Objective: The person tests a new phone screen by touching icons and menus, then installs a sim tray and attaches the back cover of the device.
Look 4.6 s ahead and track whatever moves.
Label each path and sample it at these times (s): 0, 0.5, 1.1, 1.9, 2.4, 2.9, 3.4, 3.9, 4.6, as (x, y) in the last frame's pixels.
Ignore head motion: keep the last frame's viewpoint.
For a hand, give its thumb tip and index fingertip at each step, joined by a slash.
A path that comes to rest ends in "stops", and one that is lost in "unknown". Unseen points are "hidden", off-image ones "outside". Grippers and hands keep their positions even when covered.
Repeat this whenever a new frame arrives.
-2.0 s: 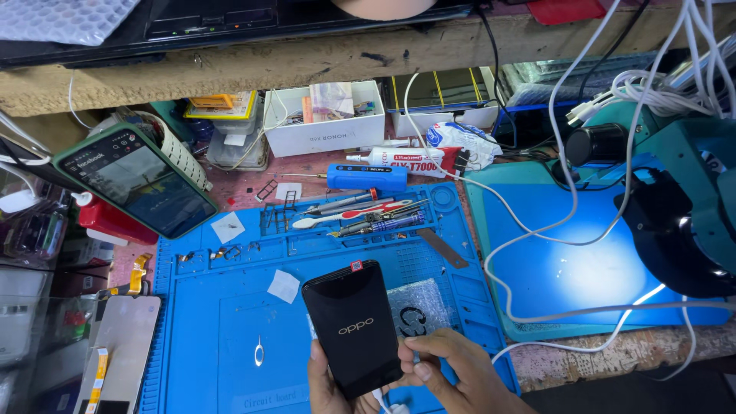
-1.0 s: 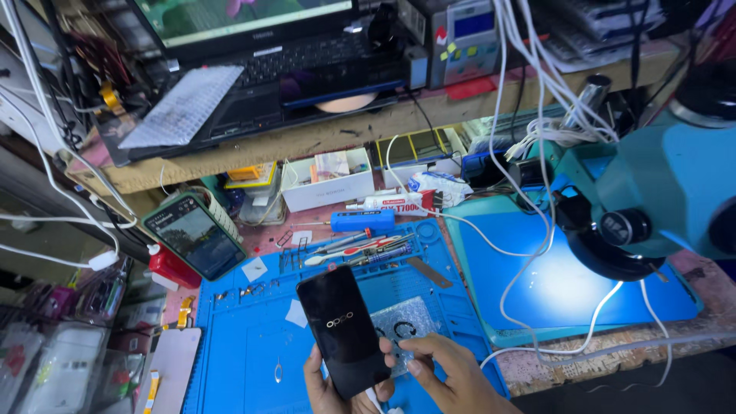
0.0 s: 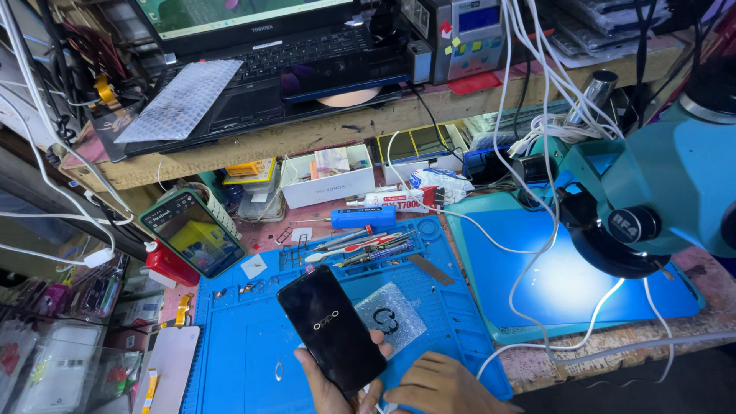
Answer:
black OPPO phone with loose new screen: (331, 330) (335, 326) (345, 328) (358, 317) (338, 332) (351, 325) (353, 320) (355, 325) (405, 325)
white charging cable: (388, 408) (391, 407) outside outside outside outside outside outside outside
left hand: (296, 352)/(350, 320) (301, 350)/(353, 317) (298, 358)/(373, 325) (311, 343)/(374, 312) (300, 351)/(368, 327) (306, 348)/(372, 323) (305, 346)/(369, 315) (310, 346)/(369, 318) (346, 371)/(395, 354)
right hand: outside/(394, 398) (402, 385)/(406, 380) outside/(391, 397) (391, 398)/(396, 388) outside/(402, 402) (412, 354)/(397, 332) (425, 370)/(419, 348) (393, 389)/(363, 327) (423, 327)/(413, 317)

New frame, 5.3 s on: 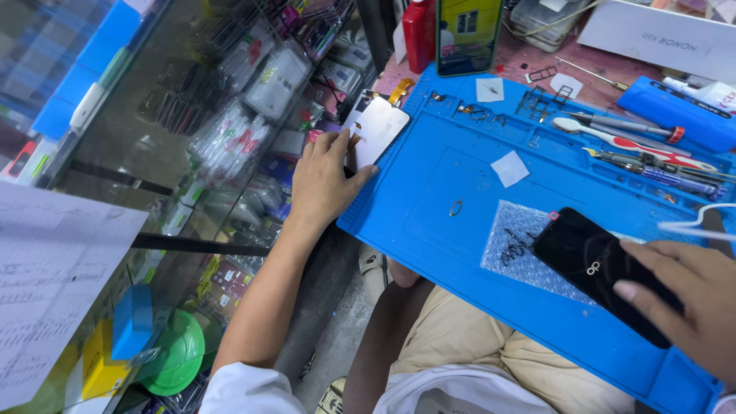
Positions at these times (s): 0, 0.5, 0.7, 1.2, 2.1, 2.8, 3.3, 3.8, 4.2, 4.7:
black OPPO phone with loose new screen: (607, 277) (592, 280) stops
cracked old phone screen with orange flex cable: (366, 140) (374, 223) (445, 375) (419, 364) (418, 367) (415, 371) (414, 372) (415, 373) (417, 370) (417, 364)
left hand: (374, 174)/(344, 130) (351, 263)/(374, 216) (396, 352)/(447, 376) (389, 346)/(422, 379) (392, 346)/(418, 382) (391, 348)/(416, 387) (393, 351)/(415, 384) (393, 351)/(416, 386) (392, 348)/(417, 382) (390, 346)/(415, 380)
right hand: (623, 289)/(628, 243) (561, 389)/(549, 362) (513, 379)/(494, 359) (482, 351)/(475, 346) (472, 369)/(464, 368) (477, 370)/(463, 372) (469, 371)/(469, 368) (470, 368)/(467, 372) (472, 364)/(468, 366) (472, 366)/(467, 362)

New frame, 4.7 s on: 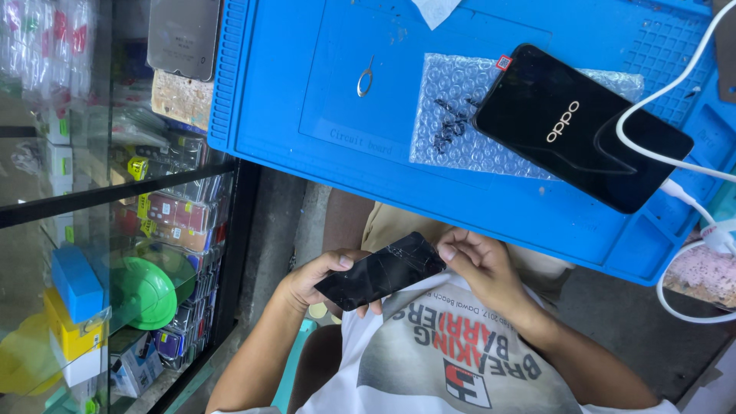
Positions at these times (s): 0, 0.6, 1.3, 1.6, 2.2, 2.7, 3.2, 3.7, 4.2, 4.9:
black OPPO phone with loose new screen: (582, 129) (582, 129) (582, 129) (582, 129) (588, 120) (584, 117) (563, 102) (565, 99) (580, 93) (580, 93)
cracked old phone screen with orange flex cable: (379, 271) (379, 275) outside outside stops
white charging cable: (718, 239) (718, 239) (718, 239) (718, 239) (718, 239) (709, 211) (699, 181) (500, 250) (714, 238) (714, 238)
left hand: (346, 260)/(386, 276) (345, 262)/(383, 282) (164, 6)/outside (322, 11)/outside (560, 185)/(652, 75) (541, 186)/(540, 171) (392, 21)/(388, 17) (404, 11)/(394, 9) (559, 169)/(559, 158) (602, 186)/(586, 182)
right hand: (443, 250)/(437, 246) (452, 238)/(445, 237) (563, 276)/(559, 264) (665, 208)/(666, 189) (695, 205)/(675, 198) (632, 211)/(640, 176) (637, 215)/(674, 165) (495, 280)/(500, 206) (546, 202)/(586, 149) (614, 219)/(641, 203)

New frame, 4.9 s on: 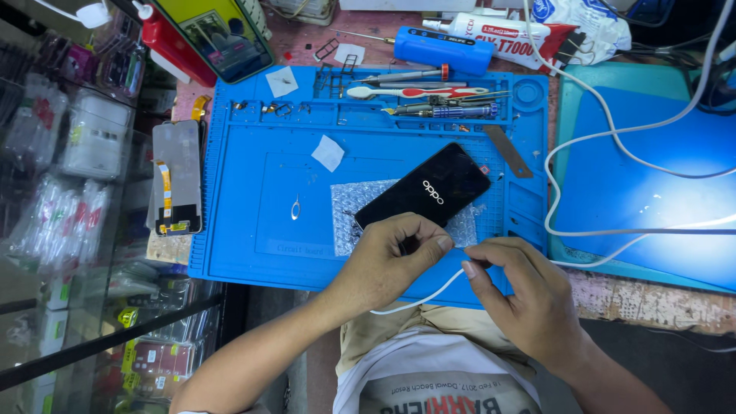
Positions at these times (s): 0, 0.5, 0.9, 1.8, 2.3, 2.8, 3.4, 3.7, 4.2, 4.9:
black OPPO phone with loose new screen: (422, 195) (424, 197) (407, 218) (397, 227) (397, 226) (397, 225) (389, 211) (386, 212) (390, 219) (390, 219)
tiny thin black earpiece mesh strip: (459, 247) (460, 245) (504, 208) (461, 159) (447, 169) (446, 162) (454, 184) (459, 197) (468, 218) (466, 212)
left hand: (446, 246)/(445, 247) (426, 233)/(413, 187) (403, 258)/(392, 191) (410, 261)/(391, 191) (413, 261)/(391, 190) (416, 258)/(392, 185) (412, 232)/(376, 167) (414, 229)/(368, 164) (456, 223)/(455, 209) (450, 198)/(451, 191)
right hand: (468, 267)/(474, 252) (471, 256)/(475, 248) (521, 218)/(510, 214) (478, 168)/(467, 174) (464, 176)/(455, 183) (462, 169)/(454, 176) (499, 197)/(504, 194) (482, 220)/(489, 215) (478, 228)/(483, 223) (476, 222)/(481, 217)

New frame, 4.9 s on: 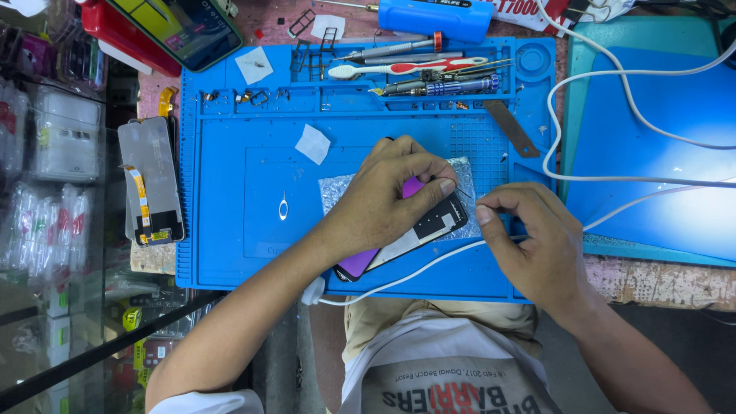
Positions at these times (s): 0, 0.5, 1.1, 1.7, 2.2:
right hand: (481, 211)/(487, 205) (480, 205)/(485, 202) (482, 204)/(487, 202) (479, 206)/(482, 205) (464, 230)/(474, 212)

